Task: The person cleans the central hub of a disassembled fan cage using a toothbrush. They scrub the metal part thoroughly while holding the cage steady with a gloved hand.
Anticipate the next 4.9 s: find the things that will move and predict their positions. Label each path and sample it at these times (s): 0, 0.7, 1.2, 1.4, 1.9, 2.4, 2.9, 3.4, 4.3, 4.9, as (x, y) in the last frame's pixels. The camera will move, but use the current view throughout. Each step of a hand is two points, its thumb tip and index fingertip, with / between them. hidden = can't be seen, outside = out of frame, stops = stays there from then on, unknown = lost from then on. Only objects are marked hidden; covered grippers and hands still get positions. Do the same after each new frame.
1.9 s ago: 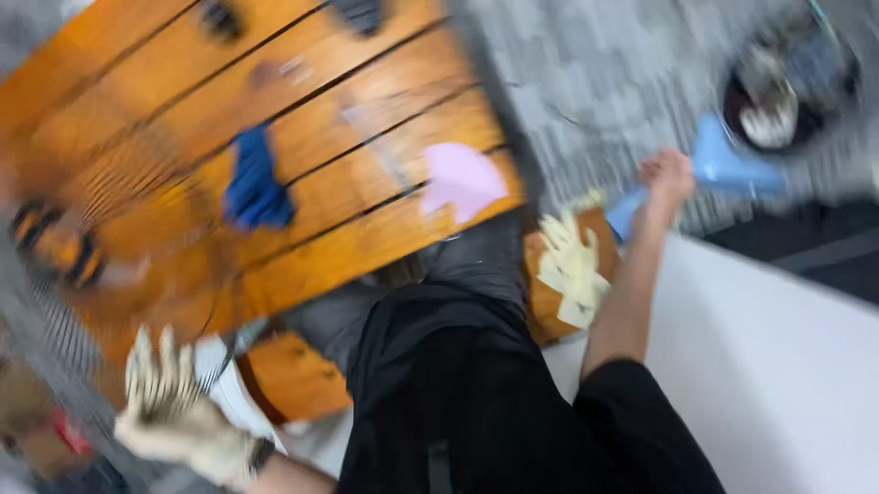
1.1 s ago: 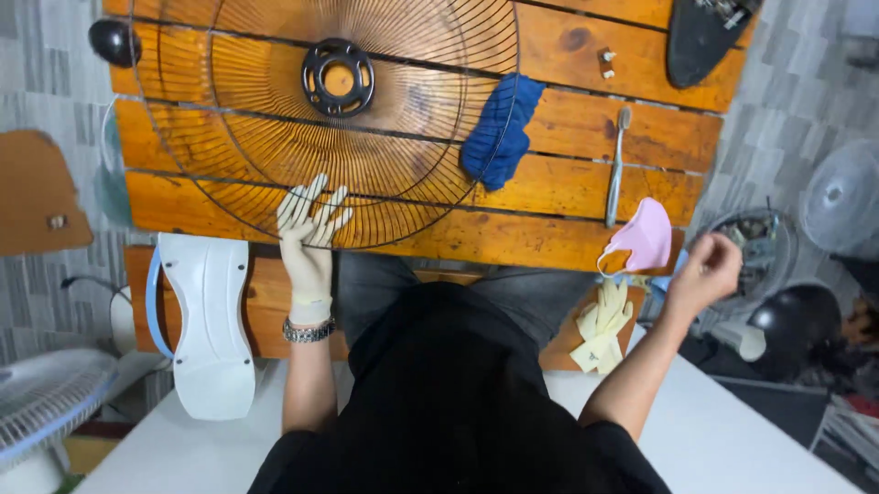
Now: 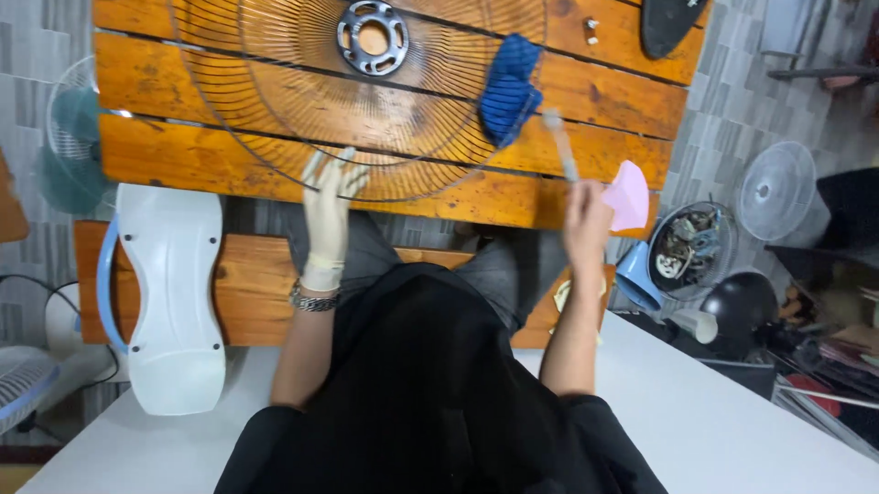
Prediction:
round wire fan cage: (372, 38) (378, 47) (399, 60) (415, 66) (401, 46) stops
light blue toothbrush: (566, 156) (587, 154) (599, 174) (574, 180) (539, 148) (420, 61) (408, 68) (408, 42) (400, 45) (407, 84)
blue cloth: (508, 92) (582, 82) (594, 87) stops
left hand: (340, 167)/(325, 151) (353, 184)/(328, 153) (355, 184)/(305, 187) (324, 160)/(282, 122) (398, 94)/(363, 18) (399, 150)/(386, 117) (393, 155)/(381, 101) (392, 156)/(381, 100) (391, 154)/(381, 101) (394, 162)/(381, 109)
right hand: (576, 187)/(572, 189) (587, 174)/(589, 183) (592, 202)/(587, 195) (568, 204)/(564, 196) (541, 185)/(537, 146) (466, 92)/(427, 52) (462, 93)/(420, 57) (463, 75)/(425, 39) (452, 80)/(419, 41) (448, 125)/(420, 88)

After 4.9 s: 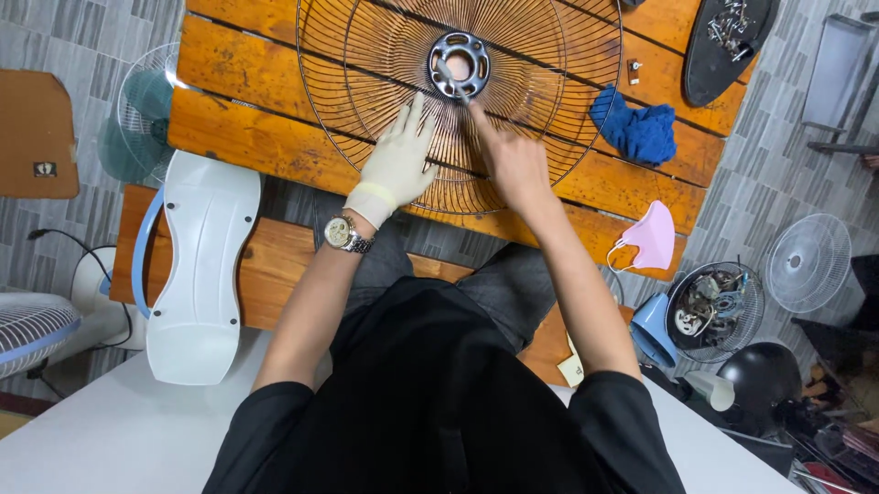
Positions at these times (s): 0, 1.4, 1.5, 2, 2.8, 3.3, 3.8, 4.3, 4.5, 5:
round wire fan cage: (459, 66) (468, 155) stops
light blue toothbrush: (463, 97) (487, 175) (481, 182) (495, 174) (489, 173) (484, 165) (496, 149) (487, 170) (497, 157) (499, 178)
left hand: (435, 171)/(431, 121) (432, 221)/(423, 175) stops
right hand: (491, 143)/(472, 106) (498, 216)/(490, 181) (500, 222)/(486, 186) (506, 208)/(496, 174) (501, 207)/(495, 177) (497, 205)/(489, 172) (509, 187)/(500, 152) (500, 206)/(485, 171) (509, 198)/(500, 162) (516, 207)/(509, 176)

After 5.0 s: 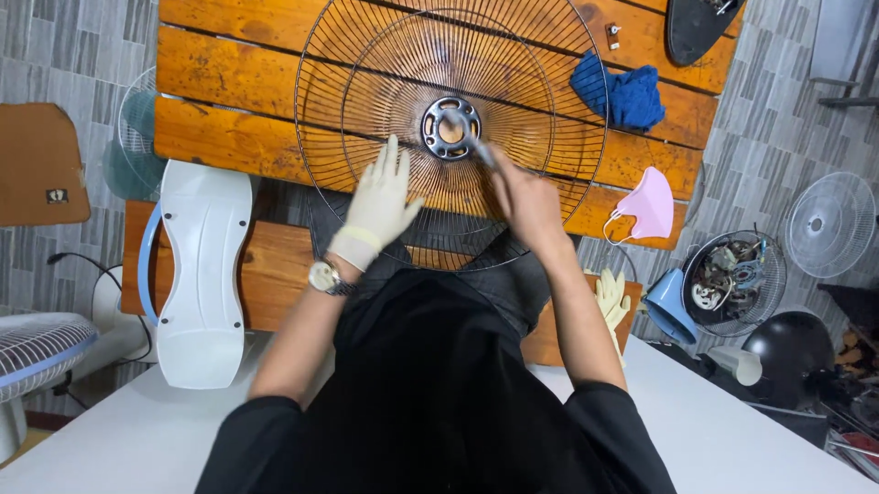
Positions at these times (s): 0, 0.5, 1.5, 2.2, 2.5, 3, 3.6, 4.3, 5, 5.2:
light blue toothbrush: (478, 148) (494, 146) (483, 136) (486, 125) (480, 133) (510, 148) (527, 125) (478, 125) (473, 127) (473, 118)
left hand: (423, 200)/(407, 156) (451, 72)/(456, 55) (437, 73)/(446, 46) (438, 72)/(445, 48) (432, 71)/(443, 51) (434, 72)/(443, 52) (435, 79)/(430, 42) (444, 107)/(446, 64) (444, 98)/(447, 53) (443, 99)/(447, 53)
right hand: (498, 177)/(488, 145) (508, 171)/(512, 166) (501, 172)/(493, 136) (506, 160)/(497, 124) (501, 167)/(483, 128) (527, 194)/(523, 154) (539, 170)/(541, 134) (504, 168)/(486, 132) (511, 175)/(485, 131) (512, 159)/(485, 116)

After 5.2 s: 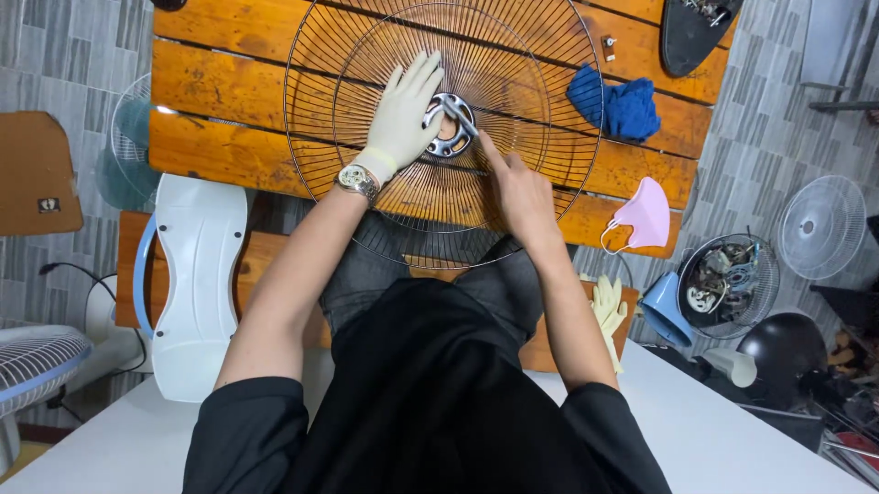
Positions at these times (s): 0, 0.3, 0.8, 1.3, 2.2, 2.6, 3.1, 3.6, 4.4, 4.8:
round wire fan cage: (445, 126) (446, 126) (446, 126) (446, 124) (446, 127) (446, 129) (449, 135) (447, 125) (447, 106) (448, 104)
light blue toothbrush: (472, 132) (477, 140) (478, 143) (494, 153) (511, 120) (487, 123) (485, 143) (480, 132) (483, 133) (485, 142)
left hand: (442, 112)/(446, 67) (442, 112)/(445, 67) (442, 111)/(447, 67) (441, 110)/(448, 70) (438, 126)/(442, 77) (440, 126)/(447, 76) (448, 130)/(450, 79) (442, 113)/(453, 67) (442, 94)/(446, 44) (442, 93)/(445, 44)
right hand: (511, 172)/(484, 130) (528, 200)/(491, 149) (530, 196)/(493, 153) (534, 209)/(505, 161) (542, 149)/(520, 121) (515, 168)/(498, 136) (506, 192)/(491, 155) (495, 186)/(485, 140) (485, 184)/(487, 142) (487, 192)/(491, 152)

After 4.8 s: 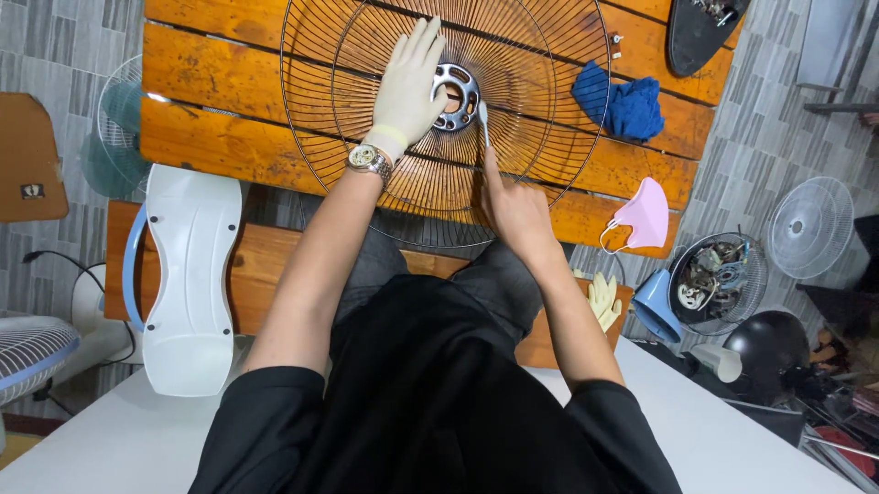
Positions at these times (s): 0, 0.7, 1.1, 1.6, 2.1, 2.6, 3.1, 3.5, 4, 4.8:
round wire fan cage: (449, 97) (448, 97) (446, 99) (445, 98) (443, 89) (445, 99) (448, 117) (452, 115) (453, 114) (452, 100)
light blue toothbrush: (486, 139) (478, 111) (469, 140) (484, 134) (482, 119) (491, 126) (514, 126) (504, 147) (490, 115) (486, 125)
left hand: (443, 86)/(447, 35) (441, 87)/(447, 35) (442, 85)/(446, 39) (440, 86)/(444, 38) (434, 78)/(436, 33) (434, 93)/(433, 44) (441, 112)/(459, 51) (447, 108)/(463, 47) (448, 106)/(463, 46) (448, 91)/(457, 33)
right hand: (487, 190)/(492, 148) (475, 161)/(484, 120) (477, 196)/(475, 150) (480, 184)/(489, 141) (476, 168)/(486, 127) (490, 177)/(495, 134) (536, 168)/(521, 133) (515, 190)/(510, 153) (496, 172)/(496, 126) (489, 185)/(489, 140)

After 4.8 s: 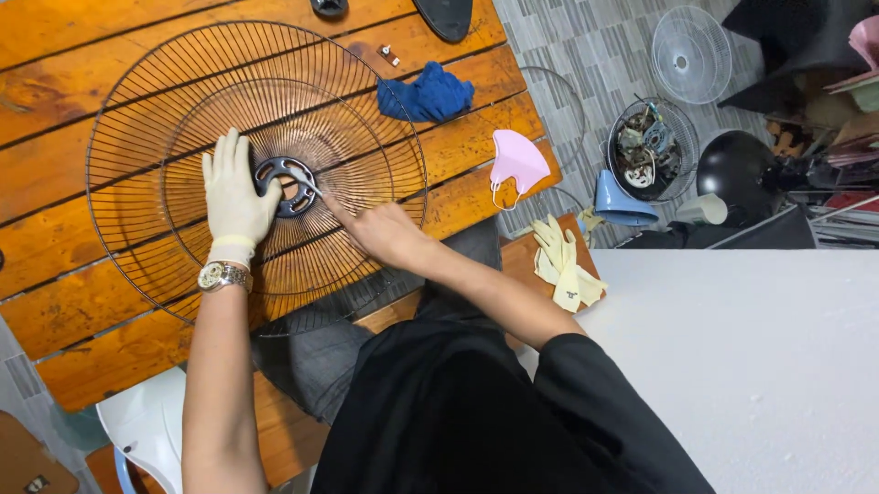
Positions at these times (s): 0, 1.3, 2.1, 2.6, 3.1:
right hand: (356, 233)/(329, 200) (343, 217)/(313, 186) (352, 235)/(322, 201) (351, 233)/(322, 200) (347, 230)/(317, 196)

